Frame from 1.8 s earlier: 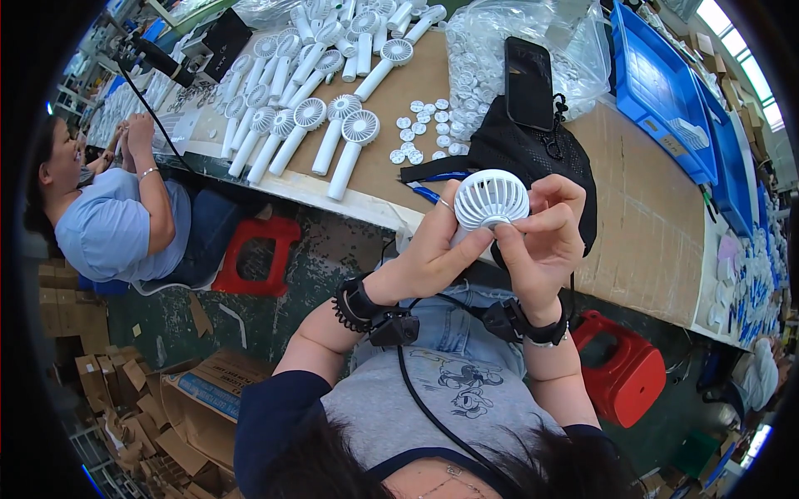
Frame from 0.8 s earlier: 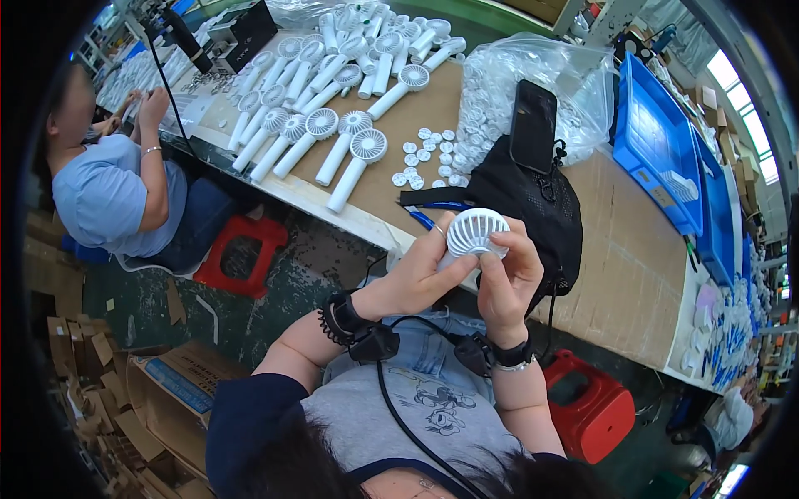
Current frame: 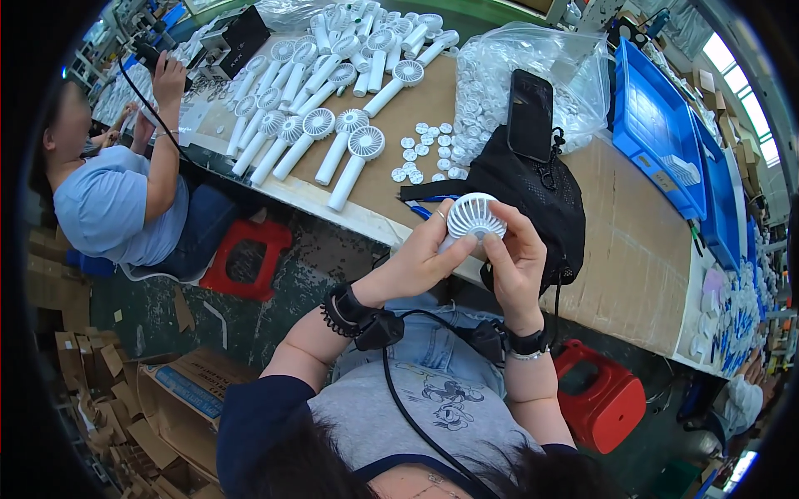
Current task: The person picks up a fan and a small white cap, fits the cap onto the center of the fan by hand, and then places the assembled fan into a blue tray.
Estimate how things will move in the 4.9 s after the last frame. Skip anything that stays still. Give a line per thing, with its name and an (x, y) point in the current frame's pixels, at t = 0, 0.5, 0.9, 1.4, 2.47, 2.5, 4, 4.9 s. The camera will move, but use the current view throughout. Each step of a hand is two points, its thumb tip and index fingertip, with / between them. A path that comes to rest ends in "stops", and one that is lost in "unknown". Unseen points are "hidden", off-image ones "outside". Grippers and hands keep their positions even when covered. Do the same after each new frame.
white handheld fan: (472, 225) (468, 236) (459, 244) (464, 250) (235, 107) (224, 106) (214, 139) (214, 139)
white handheld fan: (395, 86) (395, 86) (395, 86) (395, 86) (395, 86) (395, 86) (374, 107) (477, 212)
left hand: (471, 242)/(474, 222) (468, 252)/(470, 216) (464, 232)/(478, 226) (464, 248)/(470, 240) (253, 115)/(227, 102) (241, 121)/(220, 109) (380, 115)/(399, 105) (461, 249)/(466, 223)
right hand: (488, 241)/(492, 205) (477, 253)/(486, 203) (491, 233)/(491, 196) (480, 258)/(484, 209) (494, 265)/(503, 223) (496, 266)/(504, 226) (484, 277)/(479, 259) (474, 230)/(490, 182)

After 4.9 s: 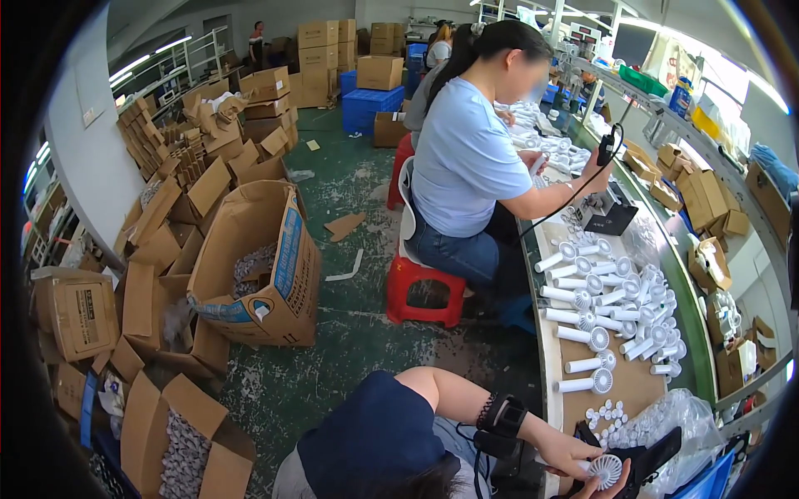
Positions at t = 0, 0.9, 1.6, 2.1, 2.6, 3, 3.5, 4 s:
white handheld fan: (599, 470) (591, 470) (589, 471) (589, 472) (588, 467) (630, 407) (639, 390) (635, 401)
left hand: (583, 477)/(592, 470) (566, 478)/(584, 461) (569, 478)/(583, 464) (573, 480)/(573, 467) (571, 474)/(567, 463) (608, 428)/(626, 402) (625, 400)/(631, 384) (624, 372)/(632, 358)
right hand: (596, 476)/(624, 465) (586, 475)/(613, 463) (591, 479)/(614, 462) (585, 482)/(610, 464) (583, 477)/(607, 462) (586, 487)/(610, 477) outside/(586, 490) outside/(578, 492)

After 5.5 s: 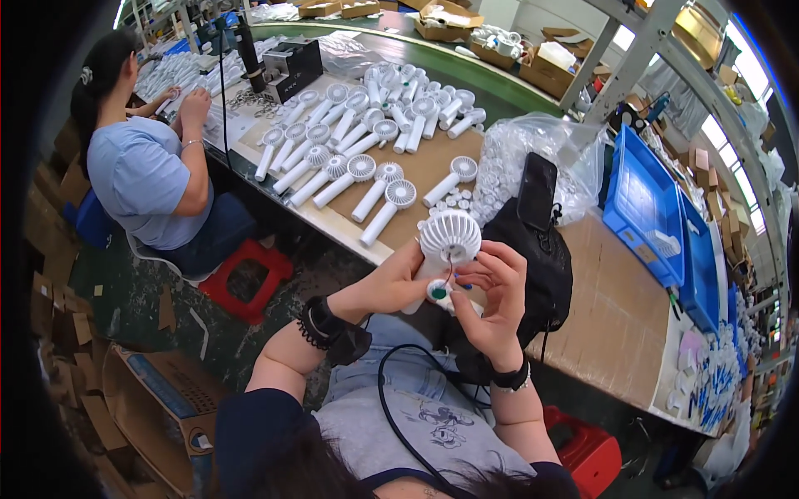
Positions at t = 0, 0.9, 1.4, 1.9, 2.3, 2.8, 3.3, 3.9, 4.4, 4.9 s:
white handheld fan: (446, 243) (458, 262) (453, 258) (458, 263) (463, 269) (469, 275) stops
left hand: (451, 278)/(459, 238) (461, 285)/(461, 240) (459, 283)/(454, 241) (462, 289)/(459, 249) (462, 293)/(467, 253) (470, 302)/(475, 264) (469, 301)/(478, 267) (469, 294)/(476, 264) stops
right hand: (459, 291)/(486, 247) (467, 312)/(485, 300) (455, 313)/(468, 304) (465, 314)/(472, 308) (464, 321)/(473, 312) (467, 318)/(476, 312) (464, 322)/(471, 317) (472, 314)/(483, 312) (471, 311)/(480, 309) (467, 313)/(473, 313)

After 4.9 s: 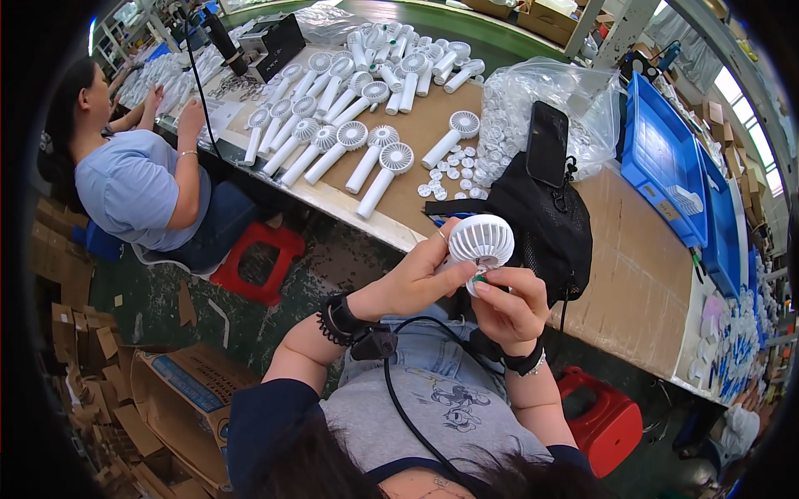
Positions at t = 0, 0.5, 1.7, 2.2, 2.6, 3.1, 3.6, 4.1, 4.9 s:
white handheld fan: (477, 246) (475, 244) (475, 248) (476, 246) (477, 247) (477, 245) (477, 248) (474, 229) (485, 239)
left hand: (471, 267)/(482, 231) (471, 264)/(479, 232) (474, 274)/(479, 229) (469, 263)/(483, 232) (470, 263)/(487, 232) (470, 261)/(487, 229) (468, 262)/(485, 234) (473, 253)/(487, 225) (493, 259)/(504, 233)
right hand: (474, 286)/(478, 288) (478, 282)/(481, 283) (478, 272)/(499, 264) (482, 269)/(499, 263) (482, 271)/(498, 263) (484, 264)/(497, 258) (484, 268)/(497, 262) (484, 250)/(502, 233) (508, 246)/(511, 227)

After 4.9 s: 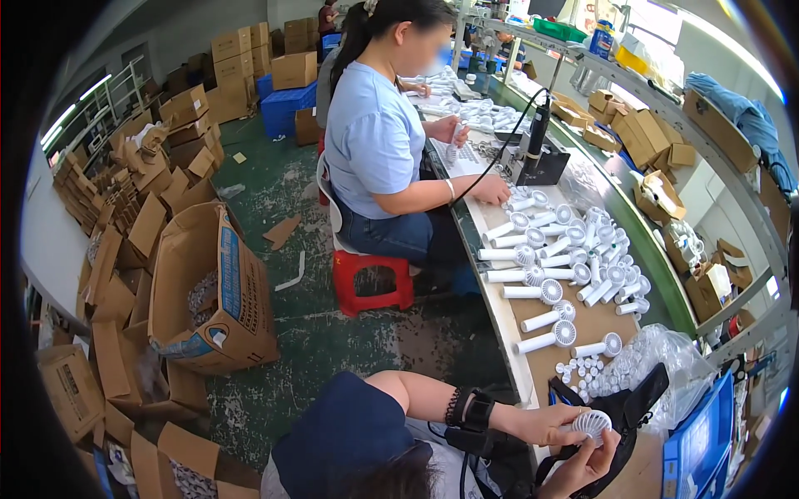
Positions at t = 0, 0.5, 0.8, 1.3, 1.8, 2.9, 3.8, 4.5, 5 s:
white handheld fan: (587, 425) (585, 428) (584, 426) (584, 435) (579, 439) (568, 443) (570, 437) (587, 416) (595, 418)
left hand: (585, 439)/(595, 430) (582, 437)/(591, 434) (581, 436)/(588, 426) (573, 445)/(579, 427) (574, 446)/(582, 430) (565, 451)/(574, 426) (547, 462)/(576, 417) (564, 444)/(578, 425) (566, 439)/(578, 423)
right hand: (594, 438)/(605, 429) (591, 439)/(599, 433) (590, 436)/(602, 425) (578, 446)/(608, 425) (582, 446)/(609, 428) (572, 449)/(596, 432) (570, 443)/(593, 425) (562, 432)/(599, 408) (562, 435)/(604, 416)

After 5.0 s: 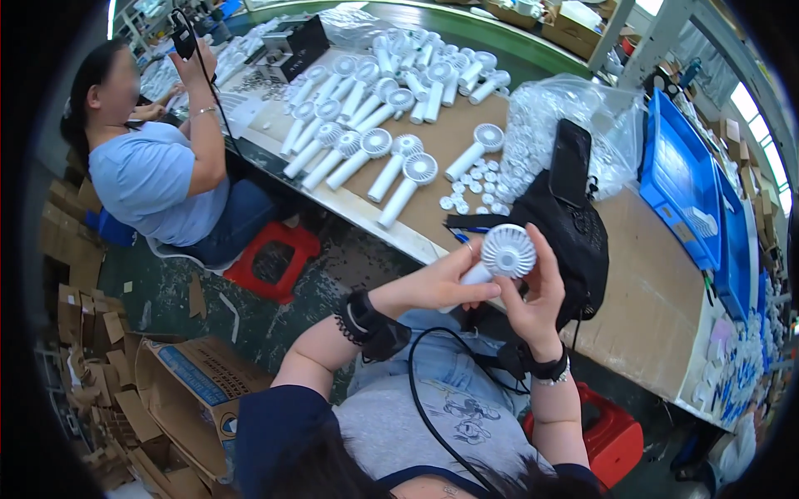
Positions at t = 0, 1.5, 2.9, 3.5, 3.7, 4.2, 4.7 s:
white handheld fan: (493, 262) (316, 84) stops
white handheld fan: hidden (362, 83) (488, 235) (487, 251) (489, 256) stops
left hand: (501, 285)/(506, 252) (363, 108)/(353, 90) (485, 265)/(487, 227) (490, 277)/(488, 227) (492, 282)/(491, 229) (485, 285)/(489, 238) (492, 286)/(492, 236)
right hand: (497, 280)/(527, 229) (515, 300)/(517, 280) (512, 289)/(521, 272) (504, 304)/(511, 301) (505, 306)/(514, 303) (493, 316)/(506, 311) (495, 311)/(506, 307)

